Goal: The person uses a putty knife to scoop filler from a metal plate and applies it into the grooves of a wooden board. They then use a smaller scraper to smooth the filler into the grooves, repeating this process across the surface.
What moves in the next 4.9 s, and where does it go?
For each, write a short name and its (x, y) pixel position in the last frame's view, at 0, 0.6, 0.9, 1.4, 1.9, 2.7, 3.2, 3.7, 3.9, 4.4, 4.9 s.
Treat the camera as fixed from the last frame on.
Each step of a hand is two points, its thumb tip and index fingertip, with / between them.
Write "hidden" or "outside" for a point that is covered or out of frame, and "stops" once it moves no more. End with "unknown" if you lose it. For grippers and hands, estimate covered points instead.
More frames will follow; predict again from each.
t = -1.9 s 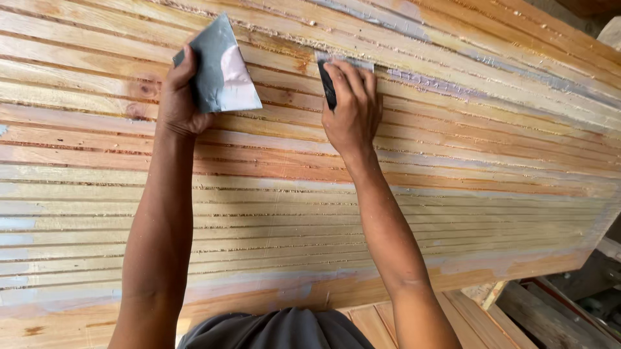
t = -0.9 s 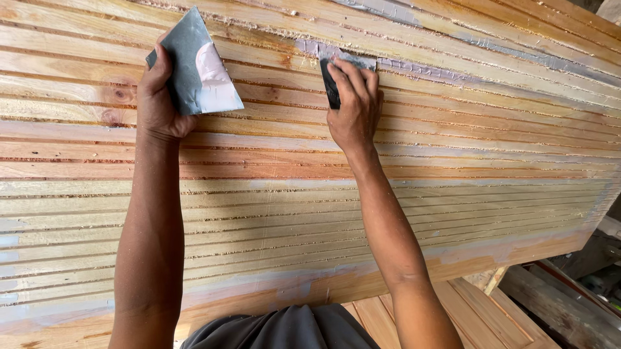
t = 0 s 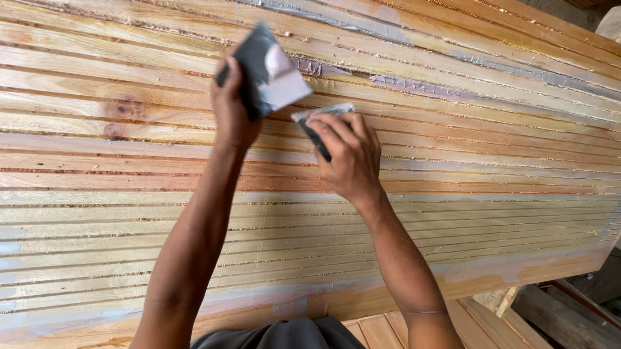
large metal filler plate: (265, 74) (241, 70) (245, 70) (290, 82) (229, 63) (222, 66) (229, 63) stops
small dark putty scraper: (323, 128) (353, 96) (359, 98) (327, 125) (364, 100) (369, 99) (354, 95) (341, 101) (340, 96) (338, 100) (368, 95)
left hand: (239, 53)/(253, 41) (211, 46)/(236, 41) (216, 46)/(238, 33) (270, 67)/(286, 55) (197, 36)/(225, 24) (188, 37)/(217, 27) (194, 34)/(224, 29) (195, 37)/(226, 31) stops
right hand: (314, 137)/(308, 120) (343, 114)/(339, 85) (352, 114)/(347, 87) (316, 140)/(313, 118) (346, 116)/(354, 86) (360, 115)/(359, 86) (339, 110)/(341, 80) (322, 112)/(329, 84) (318, 111)/(327, 79) (322, 117)/(325, 87) (351, 116)/(356, 82)

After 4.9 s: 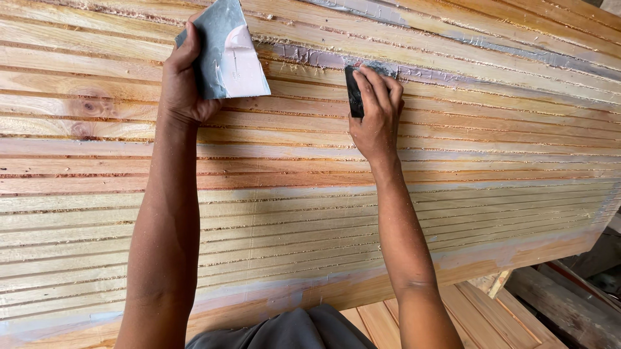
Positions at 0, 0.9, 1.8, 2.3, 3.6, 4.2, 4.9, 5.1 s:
large metal filler plate: (224, 54) (220, 52) (230, 53) (274, 124) outside outside outside outside
small dark putty scraper: (369, 86) (364, 89) (323, 83) (312, 157) outside outside outside outside
left hand: (188, 23)/(221, 16) (182, 20)/(215, 13) (191, 23)/(221, 14) (235, 98)/(261, 87) outside outside outside outside
right hand: (352, 108)/(356, 72) (353, 117)/(349, 76) (323, 95)/(315, 68) (325, 170)/(312, 164) outside outside outside outside

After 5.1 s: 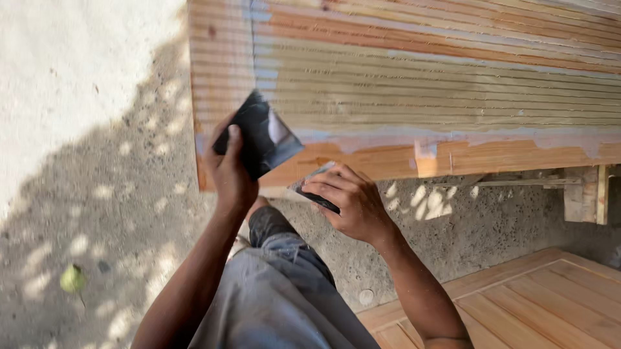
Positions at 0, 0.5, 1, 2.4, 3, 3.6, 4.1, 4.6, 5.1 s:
large metal filler plate: (260, 136) (144, 42) (91, 89) (110, 111) (117, 106) (128, 97) (142, 85) (152, 72) (155, 71)
small dark putty scraper: (318, 188) (395, 60) outside outside (383, 5) (374, 3) (366, 3) (395, 10) (358, 3)
left hand: (235, 124)/(242, 111) (112, 16)/(131, 13) (69, 69)/(86, 70) (97, 88)/(116, 92) (102, 87)/(122, 92) (107, 83)/(128, 89) (113, 71)/(137, 78) (127, 54)/(145, 59) (129, 51)/(148, 56)
right hand: (320, 197)/(308, 182) (395, 64)/(394, 51) (397, 13)/outside (388, 18)/outside (381, 18)/outside (372, 16)/outside (364, 20)/outside (397, 14)/(390, 4) (357, 20)/outside

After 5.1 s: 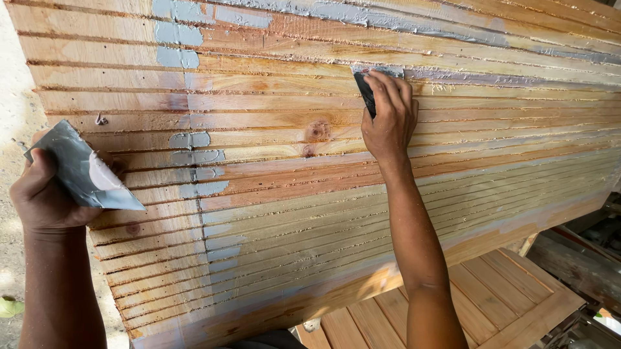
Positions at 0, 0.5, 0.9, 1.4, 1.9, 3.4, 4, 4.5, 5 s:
large metal filler plate: (82, 172) (85, 171) (118, 165) (166, 148) (105, 134) (100, 127) (93, 126) (87, 127) (82, 124)
small dark putty scraper: (376, 86) (368, 93) (319, 117) (224, 189) (228, 105) (269, 100) (290, 101) (305, 101) (324, 95)
left hand: (34, 152)/(66, 150) (37, 153)/(60, 151) (67, 151)/(86, 133) (121, 148)/(138, 125) (44, 130)/(73, 98) (36, 118)/(66, 93) (29, 119)/(57, 93) (19, 117)/(52, 93) (16, 116)/(49, 91)
right hand: (369, 105)/(368, 77) (359, 108)/(359, 84) (327, 131)/(313, 108) (224, 205)/(201, 191) (224, 128)/(203, 91) (266, 118)/(247, 87) (284, 114)/(270, 87) (302, 113)/(288, 90) (319, 113)/(309, 87)

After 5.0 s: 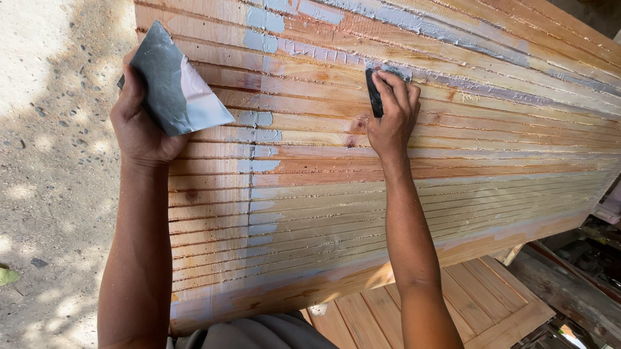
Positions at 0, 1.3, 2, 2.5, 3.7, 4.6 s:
large metal filler plate: (175, 85) (183, 85) (183, 84) (191, 76) (293, 212) (341, 278)
small dark putty scraper: (386, 88) (279, 69) (280, 85) (288, 120) (314, 249) (375, 279)
left hand: (123, 68)/(151, 50) (136, 70)/(162, 50) (135, 67)/(161, 44) (143, 61)/(168, 38) (283, 207)/(295, 192) (332, 260)/(345, 246)
right hand: (376, 104)/(375, 78) (256, 95)/(260, 54) (257, 107)/(259, 68) (280, 140)/(270, 105) (315, 262)/(307, 244) (378, 287)/(372, 279)

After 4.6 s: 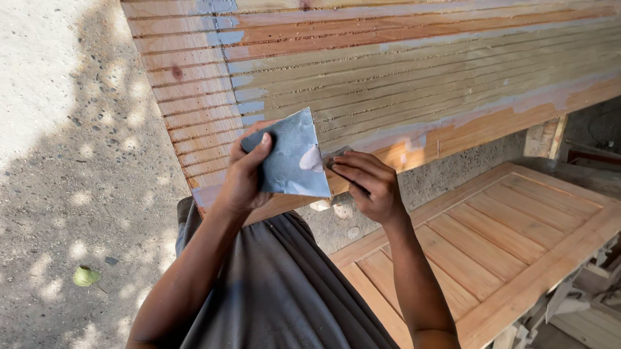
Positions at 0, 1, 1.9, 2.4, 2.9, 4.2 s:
large metal filler plate: (289, 157) (189, 120) (190, 120) (225, 127) (180, 121) (243, 189)
small dark putty scraper: (342, 167) (286, 85) (285, 93) (278, 121) (242, 91) (354, 71)
left hand: (267, 133)/(283, 122) (167, 113)/(178, 104) (166, 110)/(176, 102) (198, 116)/(211, 107) (147, 107)/(157, 92) (220, 184)/(226, 171)
right hand: (350, 177)/(335, 165) (282, 104)/(273, 79) (282, 110)/(271, 85) (282, 129)/(267, 120) (249, 92)/(237, 75) (364, 72)/(352, 66)

